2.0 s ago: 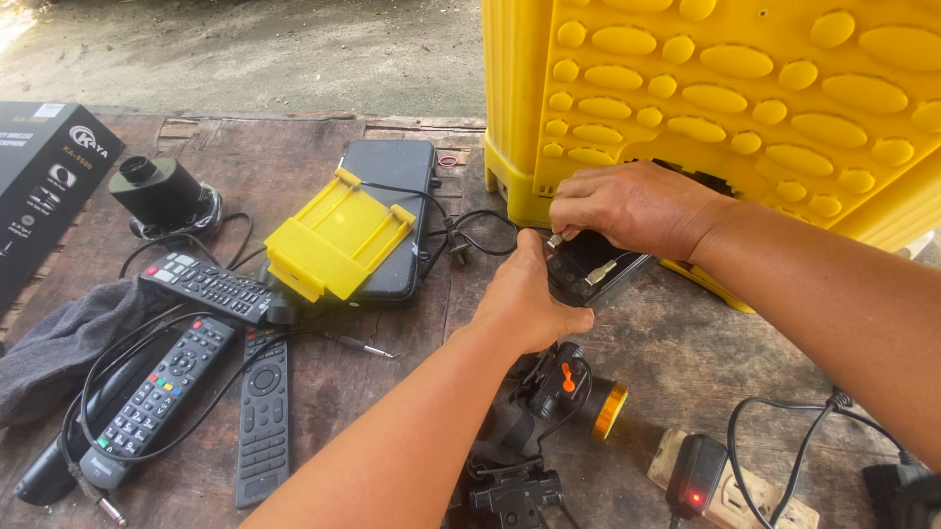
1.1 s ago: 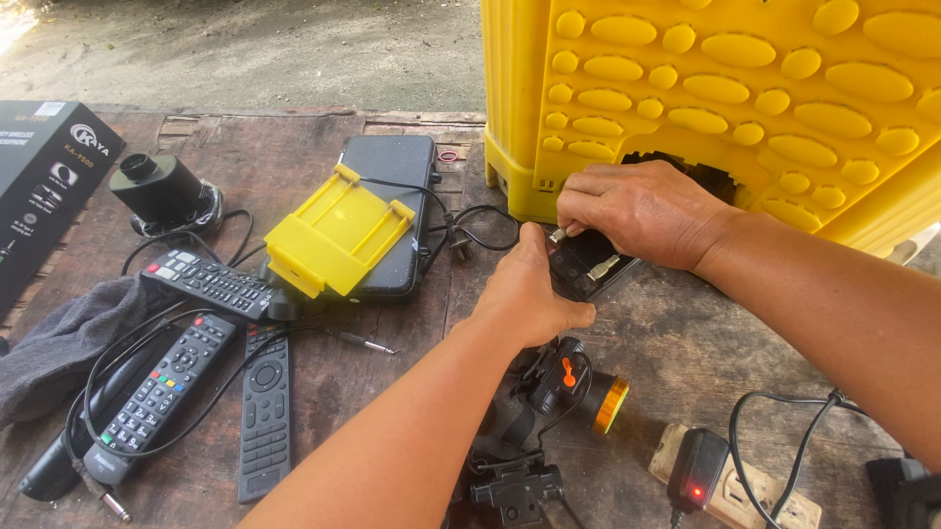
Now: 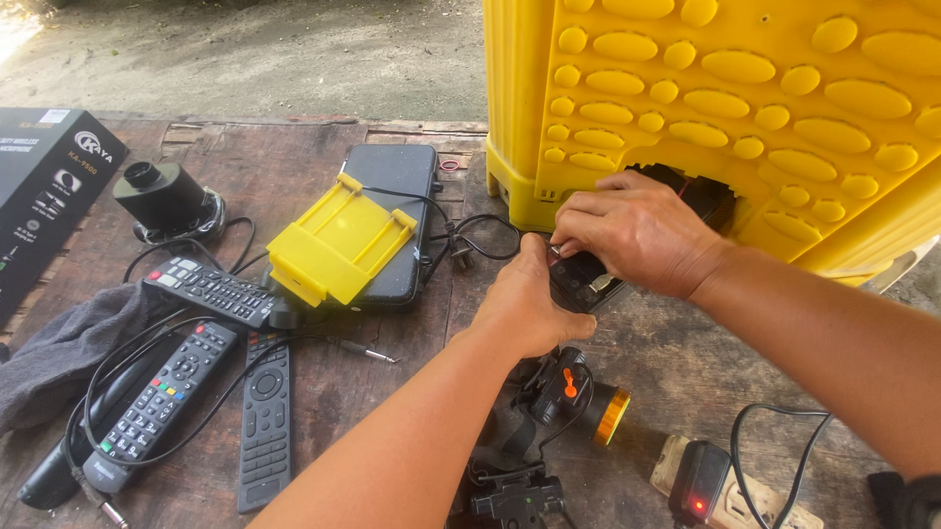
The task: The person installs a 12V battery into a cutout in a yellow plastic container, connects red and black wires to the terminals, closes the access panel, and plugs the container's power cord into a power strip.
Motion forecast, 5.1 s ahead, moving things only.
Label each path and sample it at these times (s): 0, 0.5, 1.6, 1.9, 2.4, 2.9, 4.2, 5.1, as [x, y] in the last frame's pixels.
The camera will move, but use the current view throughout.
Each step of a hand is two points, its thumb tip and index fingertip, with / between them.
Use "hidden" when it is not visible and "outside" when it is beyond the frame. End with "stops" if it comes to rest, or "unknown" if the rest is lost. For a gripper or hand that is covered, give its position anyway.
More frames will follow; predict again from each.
black 12V battery: [606, 272] [604, 266] [604, 233] [603, 230] [602, 226] [597, 234] [609, 230] [617, 223]
red wire with spade connector: [560, 248] hidden hidden hidden [590, 250] stops
right hand: [567, 250]/[568, 239] [591, 239]/[574, 236] [605, 300]/[587, 284] [605, 299]/[596, 284] [607, 297]/[598, 287] [607, 300]/[604, 286] [610, 314]/[598, 285] [597, 307]/[599, 282]

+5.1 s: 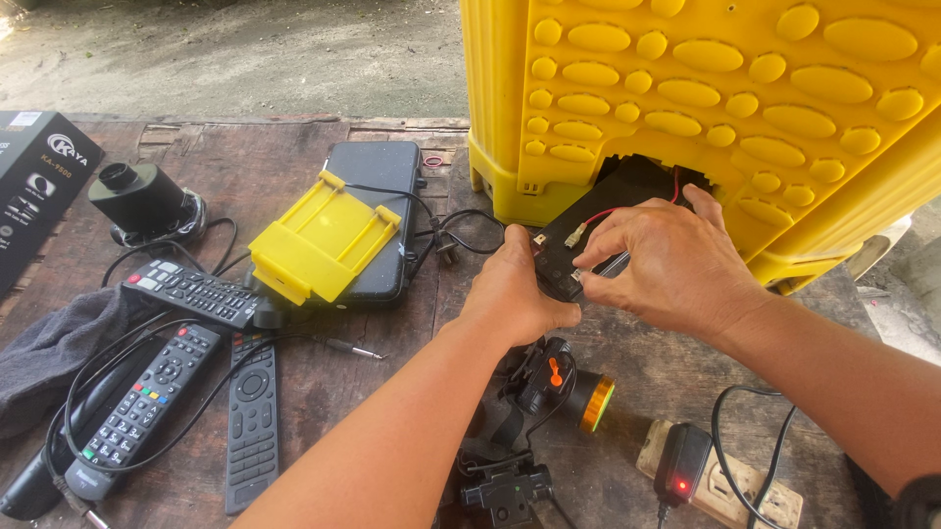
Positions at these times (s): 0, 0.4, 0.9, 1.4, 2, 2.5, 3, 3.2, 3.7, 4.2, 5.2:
black 12V battery: [600, 210] [601, 212] [585, 215] [583, 214] [587, 214] [576, 228] [571, 232] [570, 230] [579, 218] [571, 227] [588, 217]
right hand: [582, 293]/[584, 268] [585, 293]/[585, 266] [591, 284]/[577, 271] [592, 281]/[586, 268] [588, 292]/[579, 276] [592, 287]/[584, 271] [587, 288]/[577, 272] [588, 284]/[581, 273] [588, 288]/[591, 271] [590, 286]/[586, 271] [603, 271]/[587, 255]

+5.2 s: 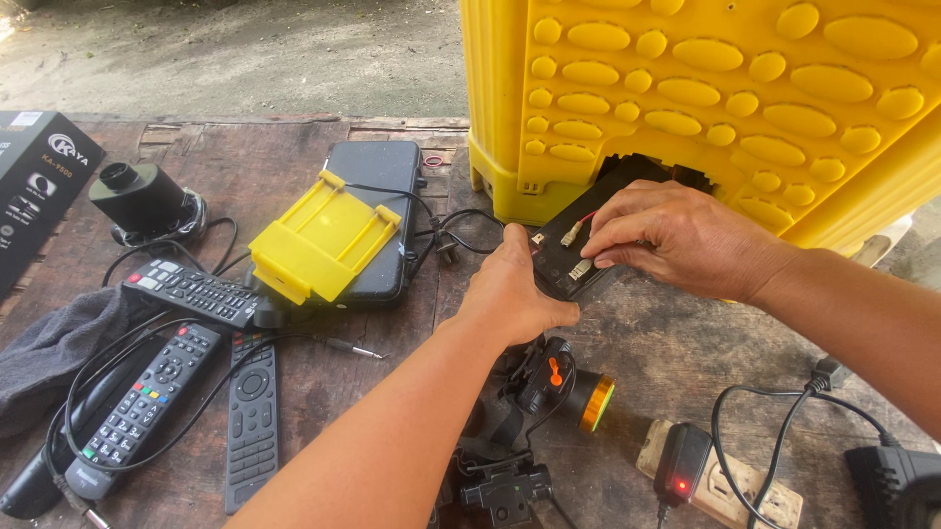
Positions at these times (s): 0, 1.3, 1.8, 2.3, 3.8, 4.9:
black 12V battery: [588, 216] [588, 215] [585, 216] [584, 215] [573, 231] [574, 225]
right hand: [604, 270]/[588, 253] [603, 271]/[593, 254] [595, 286]/[574, 268] [593, 281]/[589, 264] stops

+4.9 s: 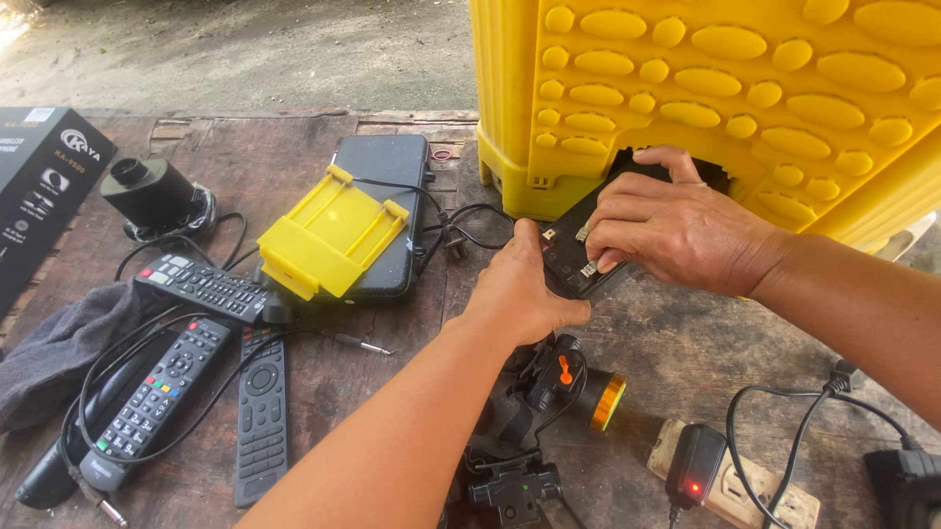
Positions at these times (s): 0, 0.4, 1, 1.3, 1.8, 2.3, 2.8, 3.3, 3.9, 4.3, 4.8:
black 12V battery: [585, 220] [585, 220] [589, 216] [589, 213] [622, 215] stops
left hand: [584, 315]/[541, 246] [585, 315]/[540, 245] [581, 318]/[540, 250] [581, 317]/[541, 250] [580, 317]/[538, 246] [556, 277]/[558, 264] [571, 268]/[574, 257] [577, 264]/[575, 261] stops
right hand: [604, 270]/[603, 256] [604, 272]/[592, 254] [601, 284]/[595, 273] [600, 279]/[596, 270] [625, 279]/[626, 229] [606, 294]/[610, 275] [592, 285]/[605, 268] [596, 286]/[603, 268] [590, 287]/[596, 269] [590, 283]/[596, 265] [590, 278]/[598, 264]

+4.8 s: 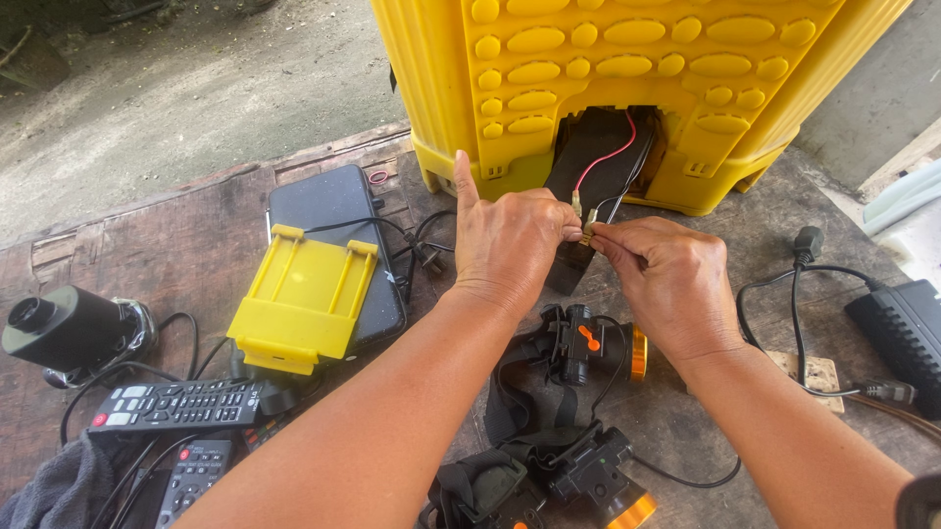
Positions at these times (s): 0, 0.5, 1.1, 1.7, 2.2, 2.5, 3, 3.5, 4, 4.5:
black 12V battery: [593, 178] [593, 178] [593, 178] [593, 178] [586, 182] [571, 182] [568, 179] [563, 187] [562, 184] [572, 182]
left hand: [569, 232]/[571, 235] [556, 226]/[570, 239] [554, 231]/[573, 239] [570, 244]/[561, 214] [589, 262]/[572, 252] [584, 250]/[574, 245] [588, 245]/[576, 235] [589, 243]/[578, 236] [591, 245]/[580, 236] [622, 239]/[580, 220]
right hand: [597, 242]/[599, 226] [599, 243]/[597, 230] [598, 245]/[594, 227] [620, 230]/[610, 204] [598, 229]/[575, 221] [594, 232]/[577, 224] [595, 228]/[579, 219] [605, 227]/[584, 216] [614, 226]/[584, 220] [613, 207]/[592, 187]

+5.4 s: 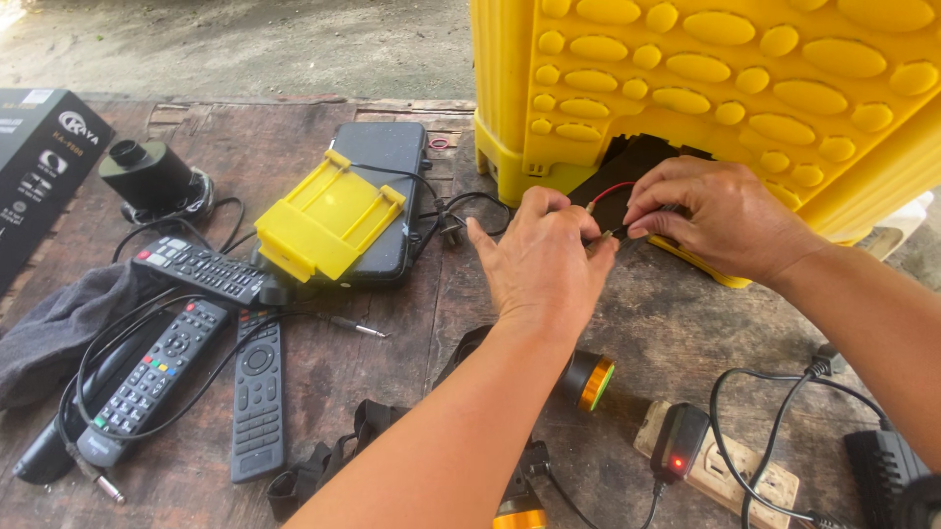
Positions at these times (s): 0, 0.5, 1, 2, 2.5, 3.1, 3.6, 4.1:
black 12V battery: [610, 191] [613, 198] [595, 201] [585, 205] [584, 207] [585, 204] [582, 209] [569, 209]
black wire with spade connector: [612, 235] [606, 241] [597, 250] [590, 252] [587, 257] [586, 254] [583, 255] [556, 238]
left hand: [612, 250]/[592, 237] [590, 259]/[573, 245] [590, 278]/[576, 264] [583, 267]/[577, 256] [591, 282]/[567, 251] [580, 292]/[567, 260] [598, 296]/[497, 206] [561, 273]/[521, 209]
right hand: [636, 232]/[634, 216] [631, 230]/[634, 217] [618, 253]/[596, 234] [607, 252]/[594, 237] [599, 258]/[586, 243] [602, 259]/[586, 237] [597, 258]/[580, 241] [563, 243]/[564, 229]

